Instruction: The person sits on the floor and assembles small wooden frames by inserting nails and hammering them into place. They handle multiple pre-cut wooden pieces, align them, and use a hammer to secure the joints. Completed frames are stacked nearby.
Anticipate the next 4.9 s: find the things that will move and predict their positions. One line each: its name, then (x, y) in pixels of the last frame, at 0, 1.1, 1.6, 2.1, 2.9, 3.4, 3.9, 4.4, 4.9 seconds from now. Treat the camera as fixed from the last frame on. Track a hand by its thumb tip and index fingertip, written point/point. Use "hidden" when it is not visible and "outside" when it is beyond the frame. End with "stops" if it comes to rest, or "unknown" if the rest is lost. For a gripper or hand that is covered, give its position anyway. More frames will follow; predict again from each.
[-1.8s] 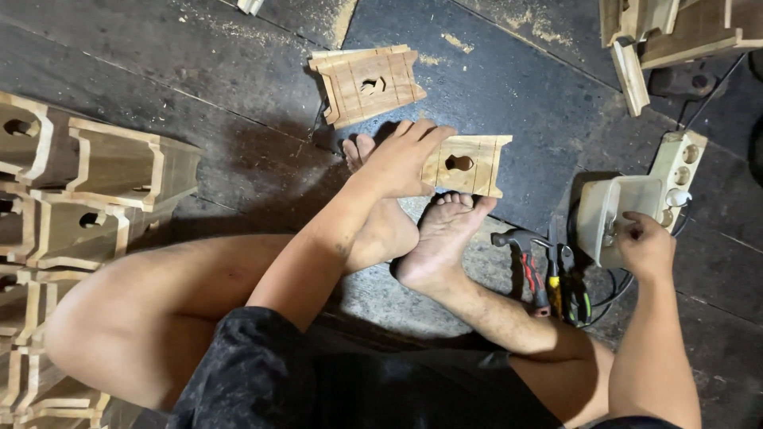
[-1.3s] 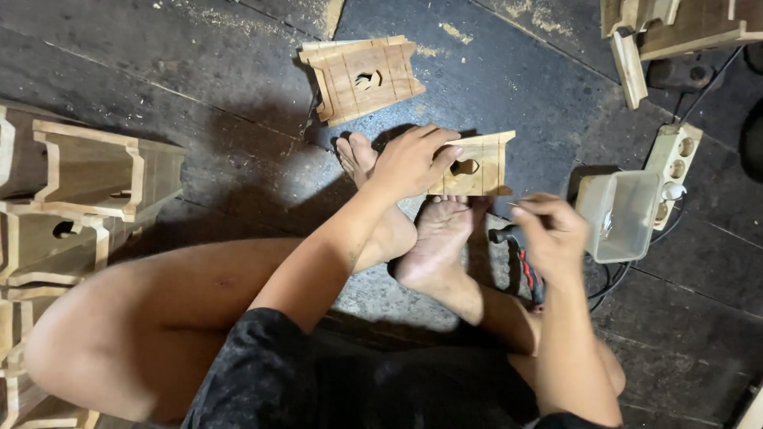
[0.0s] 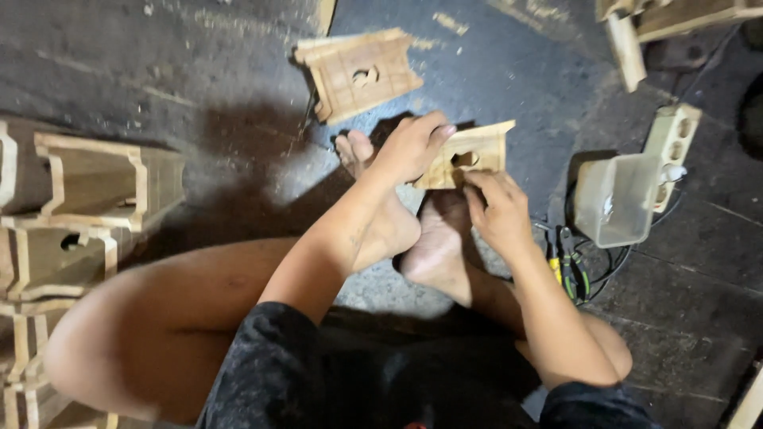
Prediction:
wooden frame with keyhole cutout: (465, 157) (473, 153) (477, 153) (477, 154) (481, 150) (483, 148) (480, 144) (471, 148) (466, 136)
claw hammer with red and black handle: hidden (567, 254) (539, 239) (517, 227) (489, 221) (486, 218) (495, 215) (535, 263) (535, 263)
left hand: (451, 131)/(448, 135) (462, 186)/(458, 120) (449, 168)/(462, 123) (458, 168)/(462, 126) (446, 169)/(463, 126) (459, 155)/(464, 121) (459, 167)/(458, 120) (498, 132)/(495, 81) (467, 93)/(442, 78)
right hand: (470, 185)/(466, 178) (535, 273)/(571, 260) (508, 258)/(516, 248) (497, 252)/(518, 226) (477, 244)/(493, 213) (477, 237)/(485, 212) (479, 241)/(491, 215) (585, 241)/(586, 236) (593, 200)/(586, 195)

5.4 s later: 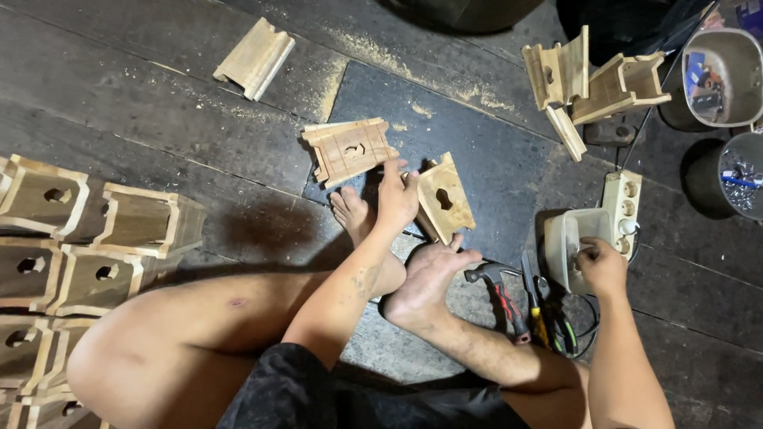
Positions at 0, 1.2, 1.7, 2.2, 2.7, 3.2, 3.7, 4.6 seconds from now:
wooden frame with keyhole cutout: (444, 199) (438, 213) (436, 213) (438, 212) (440, 205) (438, 204) (441, 204) (435, 199)
claw hammer with red and black handle: (503, 298) (503, 298) (503, 298) (503, 298) (495, 289) (494, 249) stops
left hand: (415, 173)/(406, 163) (427, 223)/(418, 208) (428, 223)/(419, 208) (426, 219)/(420, 204) (425, 211)/(415, 194) (430, 212)/(416, 196) (444, 212)/(427, 195) (439, 207)/(423, 190)
right hand: (584, 255)/(583, 243) (447, 244)/(449, 229) (444, 243)/(449, 228) (431, 241)/(460, 208) (492, 313)/(502, 312) (471, 276)/(493, 244) (475, 278)/(487, 265) (474, 276)/(484, 266)

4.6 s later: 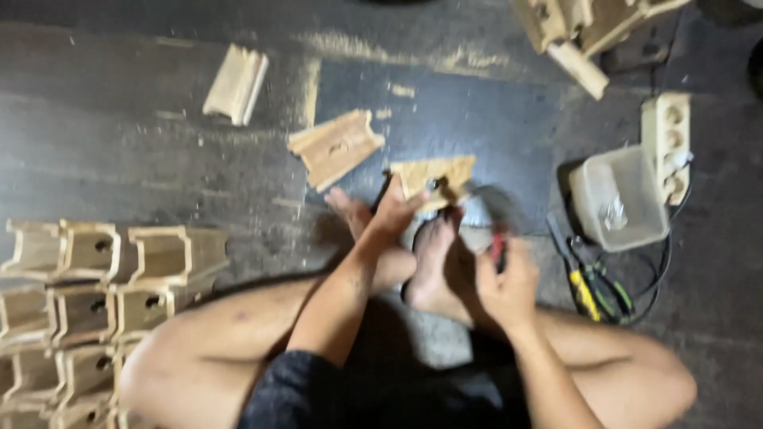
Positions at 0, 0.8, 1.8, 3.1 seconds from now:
wooden frame with keyhole cutout: (433, 182) (350, 183) (387, 81) outside
claw hammer with red and black handle: (497, 229) (425, 214) hidden hidden
left hand: (436, 191)/(421, 175) (359, 186)/(336, 173) (382, 100)/(351, 28) (23, 314)/(23, 325)
right hand: (486, 256)/(494, 245) (418, 237)/(426, 231) (611, 233)/(617, 253) (398, 218)/(387, 188)

